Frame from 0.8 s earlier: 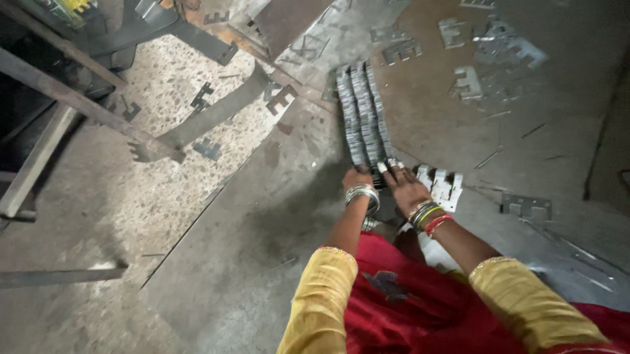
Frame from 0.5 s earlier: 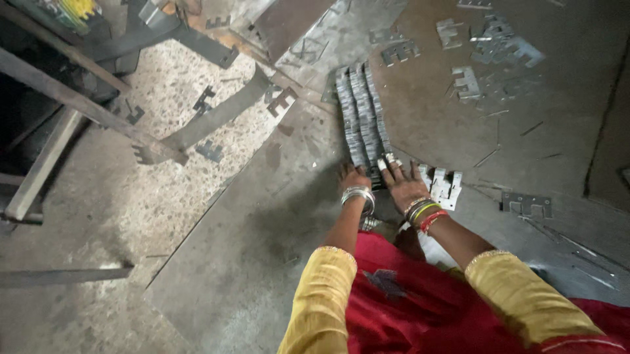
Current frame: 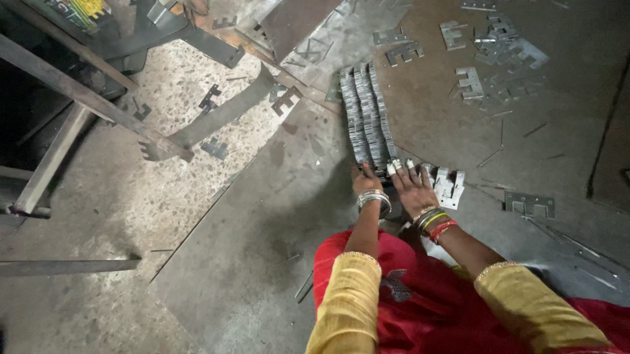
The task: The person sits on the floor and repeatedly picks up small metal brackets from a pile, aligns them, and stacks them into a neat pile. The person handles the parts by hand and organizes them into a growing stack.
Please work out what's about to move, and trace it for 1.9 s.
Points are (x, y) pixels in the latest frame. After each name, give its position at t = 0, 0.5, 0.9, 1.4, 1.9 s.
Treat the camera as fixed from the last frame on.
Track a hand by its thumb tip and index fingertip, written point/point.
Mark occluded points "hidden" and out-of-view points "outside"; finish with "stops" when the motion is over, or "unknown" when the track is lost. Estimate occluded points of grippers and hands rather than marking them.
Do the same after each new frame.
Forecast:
left hand: (369, 162)/(357, 166) (380, 166)/(355, 171) (384, 170)/(354, 175) (360, 168)/(363, 176) (366, 173)/(359, 170)
right hand: (405, 198)/(395, 176) (399, 196)/(393, 174) (400, 201)/(393, 181) (415, 185)/(415, 163) (409, 199)/(404, 180)

